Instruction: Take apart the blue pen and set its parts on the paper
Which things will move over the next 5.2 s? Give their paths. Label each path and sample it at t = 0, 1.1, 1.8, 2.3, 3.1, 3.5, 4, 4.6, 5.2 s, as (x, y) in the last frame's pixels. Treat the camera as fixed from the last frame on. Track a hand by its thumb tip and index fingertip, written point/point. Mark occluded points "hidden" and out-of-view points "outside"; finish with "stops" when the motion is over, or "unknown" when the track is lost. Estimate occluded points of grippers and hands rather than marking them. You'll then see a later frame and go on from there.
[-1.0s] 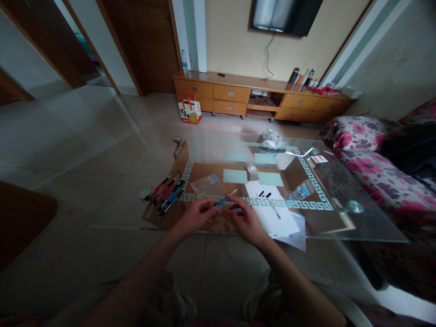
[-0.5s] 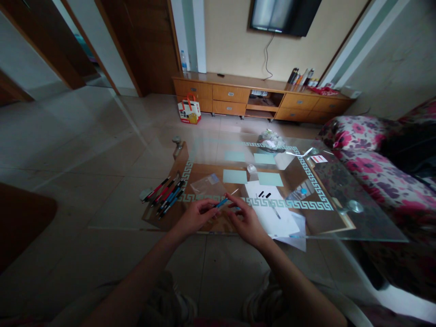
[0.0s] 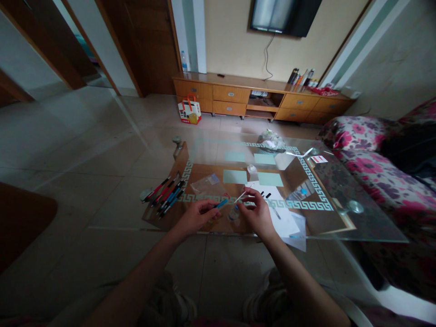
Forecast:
blue pen barrel: (221, 204) (221, 204) (221, 204) (221, 203) (222, 214) (223, 213) (220, 203) (213, 191) (218, 200)
thin pen ink refill: (240, 196) (253, 206) (254, 203) (255, 201) hidden hidden hidden hidden hidden
left hand: (219, 210)/(221, 206) (218, 210)/(220, 206) (219, 210)/(220, 206) (218, 210)/(220, 206) (221, 217)/(220, 212) (220, 215)/(222, 210) (215, 206)/(215, 203) (211, 204)/(210, 198) (219, 208)/(218, 206)
right hand: (240, 202)/(245, 190) (257, 209)/(251, 205) (257, 208)/(252, 204) (255, 206)/(250, 203) (232, 211)/(229, 210) (231, 214)/(226, 212) (233, 211)/(230, 209) (237, 206)/(238, 204) (243, 205)/(243, 201)

